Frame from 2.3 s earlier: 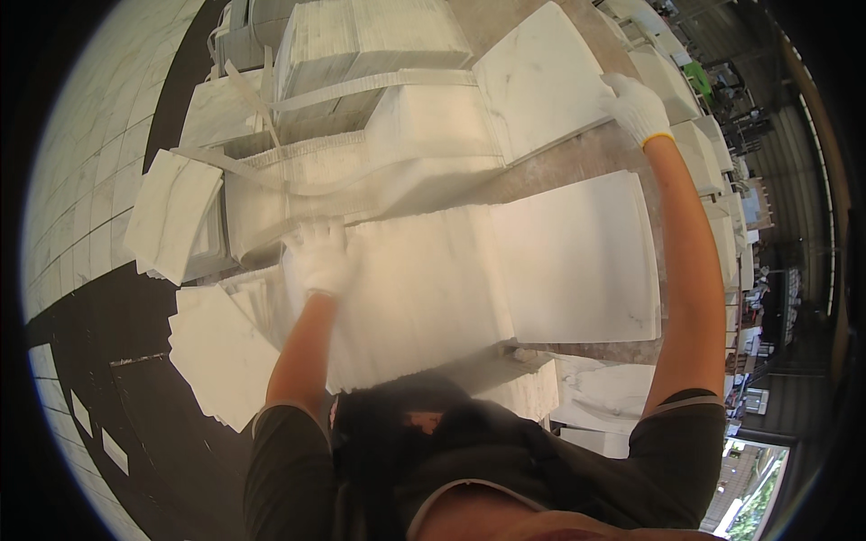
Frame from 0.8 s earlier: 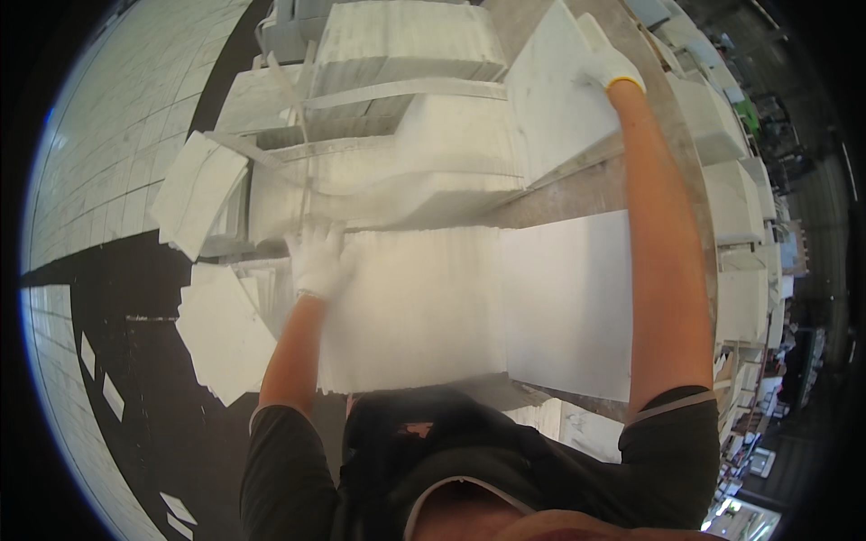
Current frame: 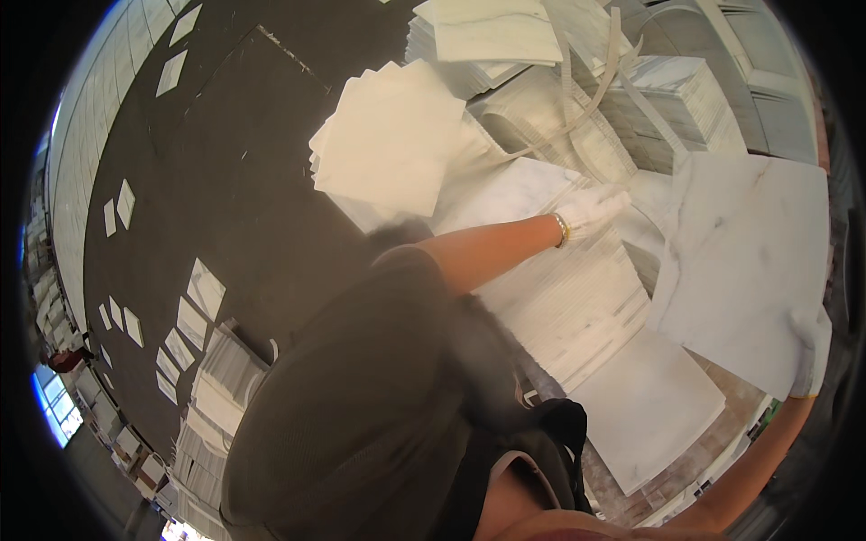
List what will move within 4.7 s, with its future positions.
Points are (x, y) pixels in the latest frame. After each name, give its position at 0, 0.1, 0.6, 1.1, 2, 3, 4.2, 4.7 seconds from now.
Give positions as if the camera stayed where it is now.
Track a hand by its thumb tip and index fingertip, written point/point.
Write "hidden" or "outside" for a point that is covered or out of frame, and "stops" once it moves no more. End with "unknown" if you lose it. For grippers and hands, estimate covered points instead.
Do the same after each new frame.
white marble tile with faint spots: (744, 264) (712, 226) (410, 153) (394, 153) (394, 142) stops
white marble tile with a dark vein: hidden hidden (745, 312) (745, 312) (745, 312) (739, 289) (504, 5) (501, 19)
left hand: (626, 203)/(622, 197) (603, 161)/(620, 176) (352, 128)/(350, 124) (342, 124)/(337, 123) (575, 214)/(589, 188) (592, 249)/(604, 218) (405, 159)/(395, 124) (412, 163)/(400, 129)
right hand: (796, 313)/(794, 291) (782, 281)/(778, 254) (465, 178)/(467, 167) (437, 191)/(439, 186) (724, 259)/(737, 255) (766, 306)/(767, 306) outside (556, 25)/(556, 21)

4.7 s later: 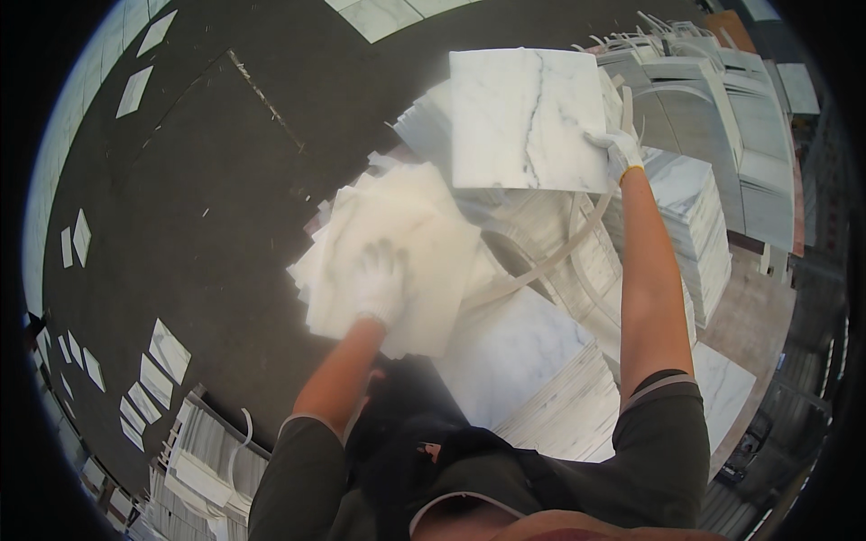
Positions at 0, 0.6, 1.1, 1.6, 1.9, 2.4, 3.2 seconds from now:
white marble tile with thin grey veins: (721, 388) (721, 388) (721, 388) (717, 414) (718, 416) (715, 398) (708, 298)
left hand: (412, 289)/(400, 250) (397, 281)/(390, 244) (518, 311)/(510, 283) (571, 346)/(577, 311) (575, 349)/(580, 316) (574, 349)/(576, 313) (549, 326)/(537, 294)
right hand: (588, 138)/(585, 128) (651, 286)/(656, 268) (694, 421)/(708, 409) (706, 431)/(717, 421) (727, 429)/(732, 421) (721, 399)/(719, 400) (748, 321)/(747, 297)

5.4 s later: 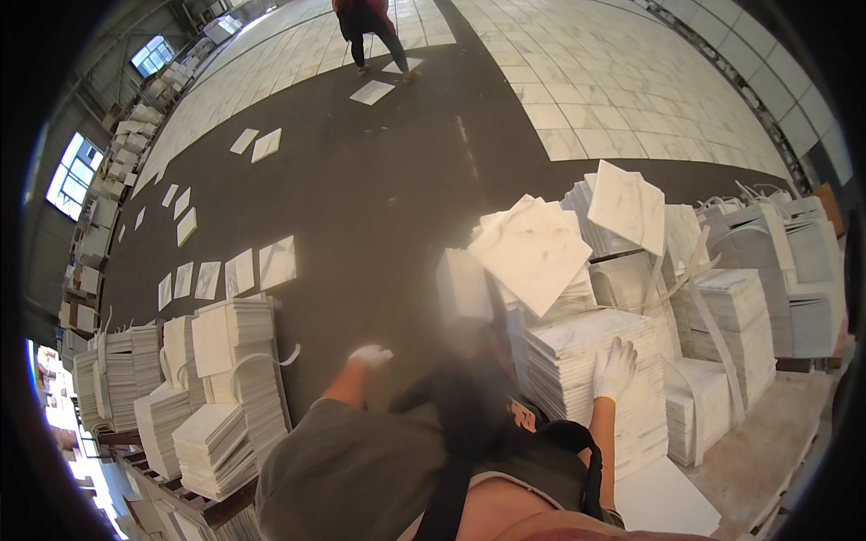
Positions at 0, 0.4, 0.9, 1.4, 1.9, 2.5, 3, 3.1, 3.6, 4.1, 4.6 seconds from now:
stack of white marble tiles: hidden hidden hidden hidden hidden (528, 269) (527, 268) (526, 268) (524, 265) (499, 279) (529, 265)
left hand: (397, 361)/(388, 352) (381, 336)/(377, 331) (317, 335)/(322, 335) (362, 297)/(364, 297) (398, 265)/(397, 259) (474, 263)/(474, 265) (476, 252)/(472, 252) (478, 249)/(474, 250) (489, 238)/(476, 245) (476, 244)/(457, 245) (497, 225)/(481, 218)
right hand: (606, 350)/(620, 340) (608, 354)/(622, 343) (598, 364)/(619, 355) (597, 365)/(616, 358) (564, 333)/(581, 327) (539, 319)/(540, 325) (543, 305)/(542, 312) (545, 305)/(542, 310) (560, 298)/(551, 300) (528, 324)/(519, 326) (539, 301)/(533, 307)

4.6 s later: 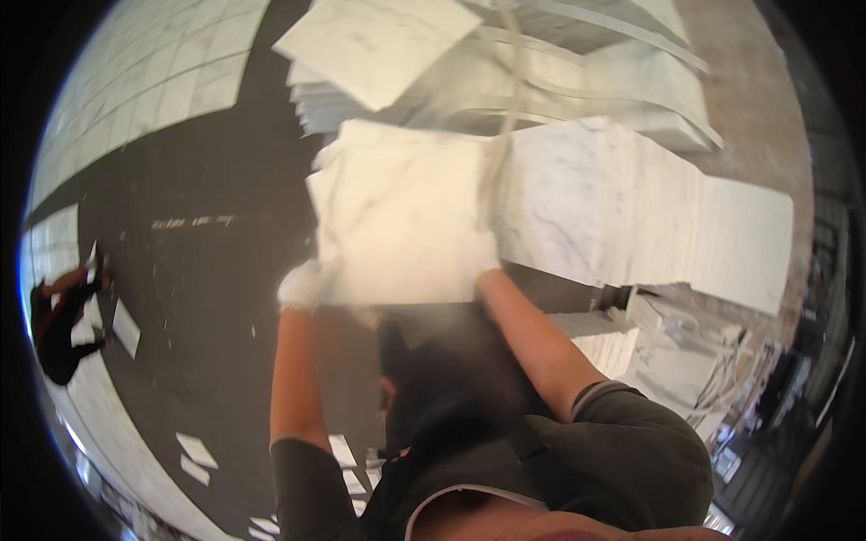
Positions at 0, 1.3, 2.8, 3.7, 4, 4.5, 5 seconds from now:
stack of white marble tiles: (403, 219) (402, 225) (430, 284) (342, 379) (365, 314) (406, 313) (375, 358)
left hand: (338, 261)/(317, 273) (354, 254)/(339, 264) (379, 335)/(381, 337) (303, 444)/(313, 424) (310, 354)/(324, 349) (343, 355)/(358, 363) (303, 382)/(312, 366)
right hand: (459, 220)/(457, 223) (474, 232)/(483, 234) (488, 242)/(488, 245) (360, 357)/(370, 342) (413, 274)/(421, 271) (472, 273)/(474, 263) (440, 323)/(434, 302)

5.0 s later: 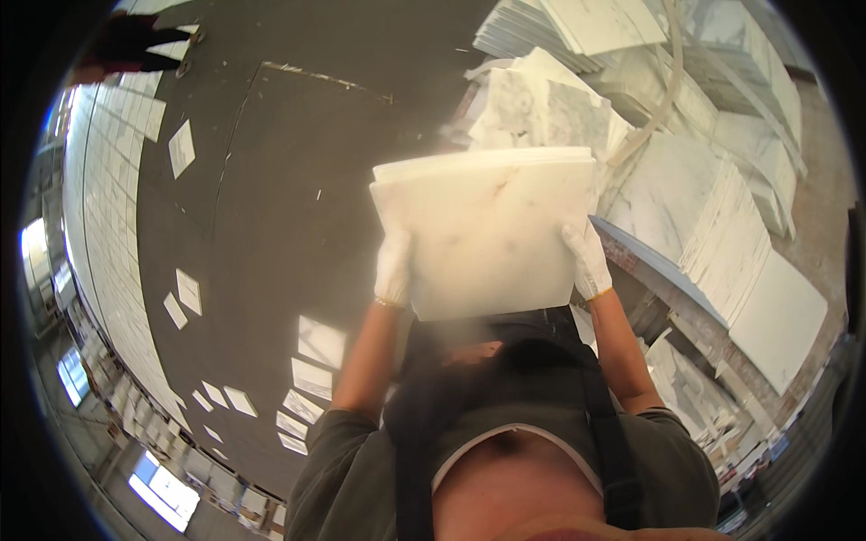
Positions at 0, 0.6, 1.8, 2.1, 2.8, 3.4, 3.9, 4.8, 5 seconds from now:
stack of white marble tiles: (487, 237) (459, 260) (255, 369) (217, 363) (187, 384) (189, 414) (210, 440) (230, 469) (234, 474)
left hand: (403, 228)/(410, 223) (382, 302)/(399, 283) (254, 413)/(264, 396) (229, 405)/(234, 390) (206, 408)/(212, 399) (211, 432)/(212, 428) (229, 454)/(232, 451) (248, 478)/(250, 476) (251, 481)/(254, 478)
right hand: (566, 229)/(559, 216) (544, 217)/(535, 210) (243, 319)/(250, 309) (196, 319)/(203, 315) (160, 361)/(169, 356) (169, 403)/(174, 398) (191, 433)/(196, 427) (213, 466)/(217, 462) (216, 471)/(220, 467)

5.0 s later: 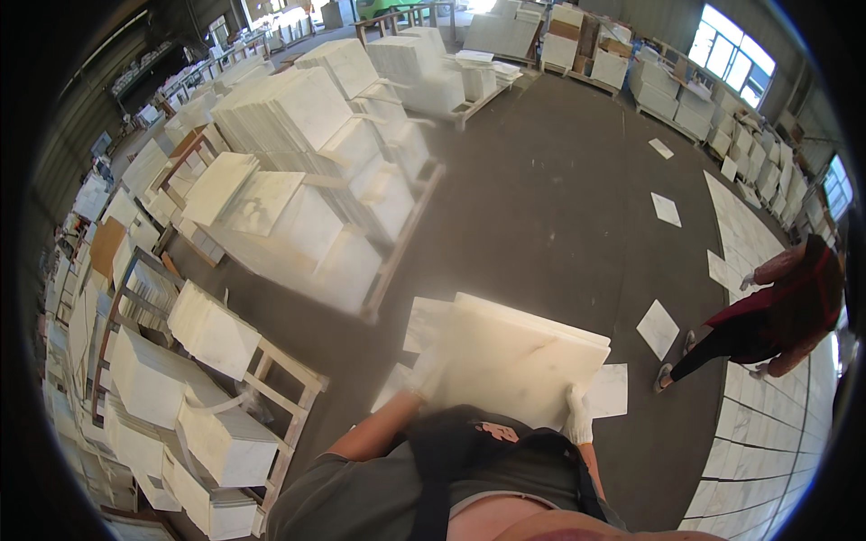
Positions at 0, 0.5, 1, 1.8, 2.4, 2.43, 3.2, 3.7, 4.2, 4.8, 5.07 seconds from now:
stack of white marble tiles: (514, 365) (529, 260) (540, 180) (537, 104) (490, 76) (488, 75) (436, 64) (399, 58) (366, 57) (339, 63) (331, 62)
left hand: (450, 353)/(453, 346) (471, 261)/(471, 264) (499, 185)/(499, 186) (513, 93)/(510, 102) (469, 75)/(469, 82) (467, 73)/(467, 80) (420, 69)/(418, 77) (380, 61)/(381, 68) (352, 60)/(353, 67) (324, 70)/(324, 77) (318, 69)/(319, 75)
right hand: (573, 387)/(568, 378) (579, 265)/(574, 262) (584, 181)/(576, 184) (560, 107)/(557, 116) (517, 73)/(514, 79) (515, 72)/(512, 78) (451, 55)/(449, 60) (417, 51)/(415, 56) (378, 49)/(377, 54) (352, 52)/(351, 57) (342, 51)/(341, 56)

